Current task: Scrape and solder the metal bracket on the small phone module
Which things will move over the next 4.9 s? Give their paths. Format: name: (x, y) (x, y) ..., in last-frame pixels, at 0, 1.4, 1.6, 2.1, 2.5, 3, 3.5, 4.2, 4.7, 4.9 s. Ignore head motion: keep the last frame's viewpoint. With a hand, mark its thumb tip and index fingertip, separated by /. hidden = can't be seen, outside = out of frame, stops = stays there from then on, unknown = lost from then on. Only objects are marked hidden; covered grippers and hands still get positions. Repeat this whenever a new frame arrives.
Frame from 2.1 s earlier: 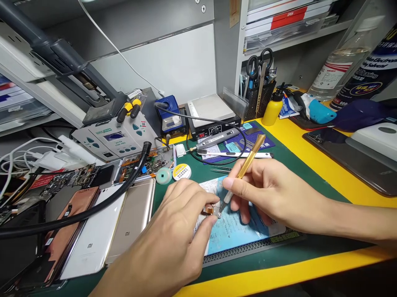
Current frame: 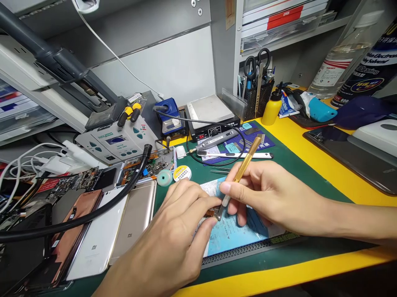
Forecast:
left hand: (208, 216)/(227, 208) (210, 215)/(219, 210) (210, 215)/(219, 210) (212, 216)/(219, 208) (212, 217)/(219, 211) stops
right hand: (214, 196)/(229, 201) (214, 196)/(229, 200) (213, 196)/(227, 200) (212, 189)/(227, 197) (212, 190)/(226, 193) (211, 190)/(226, 198) (212, 190)/(226, 197) (214, 195)/(228, 200) stops

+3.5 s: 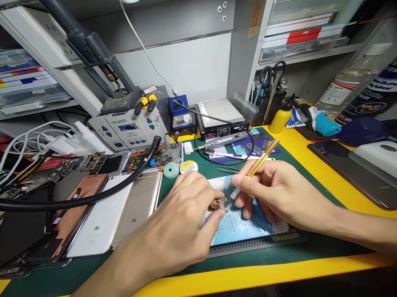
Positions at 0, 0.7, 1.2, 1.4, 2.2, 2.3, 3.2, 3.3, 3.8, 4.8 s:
gold-handled craft knife: (251, 174) (253, 175) (253, 175) (253, 175) (256, 169) (257, 168) (269, 172) (269, 171) (271, 160) (261, 183)
left hand: (219, 208)/(225, 206) (219, 208)/(226, 206) (218, 208)/(226, 205) (218, 209)/(225, 206) (219, 209)/(229, 200) (221, 209)/(229, 201) (215, 207)/(229, 204) (213, 204)/(226, 201) (218, 213)/(223, 204) (217, 212)/(216, 201)
right hand: (225, 183)/(235, 192) (227, 188)/(238, 194) (226, 189)/(240, 192) (227, 191)/(241, 193) (233, 177)/(245, 187) (234, 178)/(245, 189) (249, 177)/(250, 184) (250, 176)/(252, 183) (239, 166)/(242, 172) (236, 183)/(231, 186)

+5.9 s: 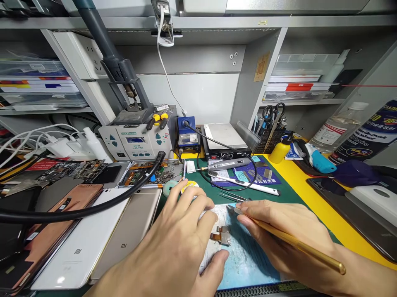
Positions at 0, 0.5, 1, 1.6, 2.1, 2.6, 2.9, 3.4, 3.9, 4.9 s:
gold-handled craft knife: (278, 234) (273, 233) (271, 243) (275, 253) (281, 215) (272, 191) (279, 207) (276, 226) (281, 236) (271, 205)
left hand: (222, 249)/(219, 231) (222, 244)/(218, 227) (222, 245)/(218, 227) (221, 249)/(217, 229) (222, 247)/(218, 231) (219, 251)/(216, 233) (221, 247)/(217, 228) (220, 247)/(219, 230) (218, 248)/(217, 228) (221, 225)/(230, 243)
right hand: (247, 218)/(242, 221) (252, 219)/(235, 216) (258, 227)/(236, 227) (260, 232)/(238, 231) (252, 217)/(244, 211) (248, 193)/(249, 200) (248, 206)/(248, 207) (243, 216)/(243, 220) (251, 220)/(247, 227) (247, 202)/(246, 222)

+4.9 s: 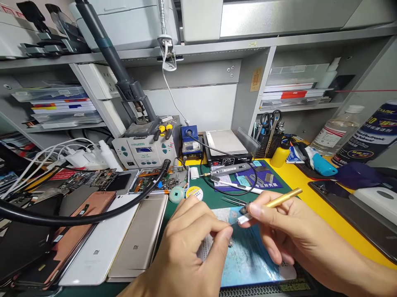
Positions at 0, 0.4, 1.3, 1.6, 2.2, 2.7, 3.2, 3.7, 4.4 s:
gold-handled craft knife: (267, 207) (266, 197) (290, 160) (283, 160) (276, 164) (264, 171) (268, 191) (287, 200) (310, 198)
left hand: (222, 225)/(230, 242) (210, 210)/(215, 228) (201, 208)/(197, 232) (203, 198)/(206, 202) (263, 225)/(259, 201) (261, 227)/(270, 218) outside outside/(189, 274) (237, 226)/(215, 217)
right hand: (245, 204)/(245, 223) (249, 186)/(241, 216) (263, 155)/(258, 161) (259, 155)/(252, 155) (255, 159)/(248, 157) (248, 168)/(242, 164) (249, 188)/(241, 187) (261, 188)/(253, 196) (283, 181)/(254, 178)

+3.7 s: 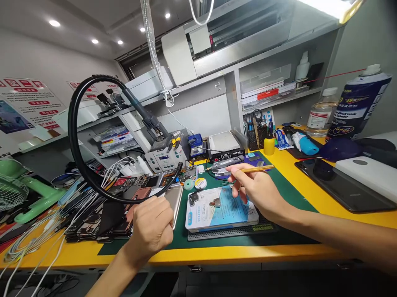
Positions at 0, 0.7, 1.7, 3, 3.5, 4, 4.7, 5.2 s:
gold-handled craft knife: (246, 171) (252, 166) (240, 172) hidden hidden hidden (247, 181) (238, 204)
left hand: (187, 219)/(186, 205) (204, 181)/(198, 182) (176, 160)/(181, 169) (178, 158)/(171, 176) (178, 163)/(174, 177) (198, 179)/(190, 184) (213, 205)/(215, 204) (207, 200)/(209, 200)
right hand: (228, 166)/(227, 172) (233, 158)/(226, 161) (227, 170)/(229, 181) unknown

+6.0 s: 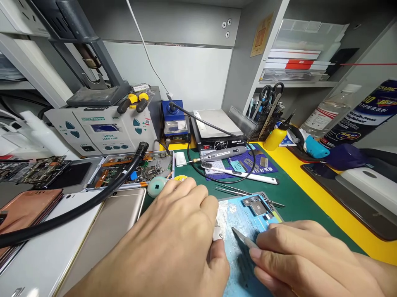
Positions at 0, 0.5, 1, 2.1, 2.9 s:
gold-handled craft knife: (249, 243) (247, 241) (248, 243) (296, 200) (300, 195)
small metal phone module with orange flex cable: (218, 233) (218, 233) (218, 234) (228, 230) (218, 240)
left hand: (206, 236)/(211, 235) (206, 233)/(211, 231) (206, 235)/(210, 237) (234, 224)/(239, 237) (246, 187)/(229, 215)
right hand: (260, 266)/(253, 269) (261, 260)/(254, 267) (260, 259)/(254, 269) (273, 182)/(254, 198) (274, 188)/(273, 212)

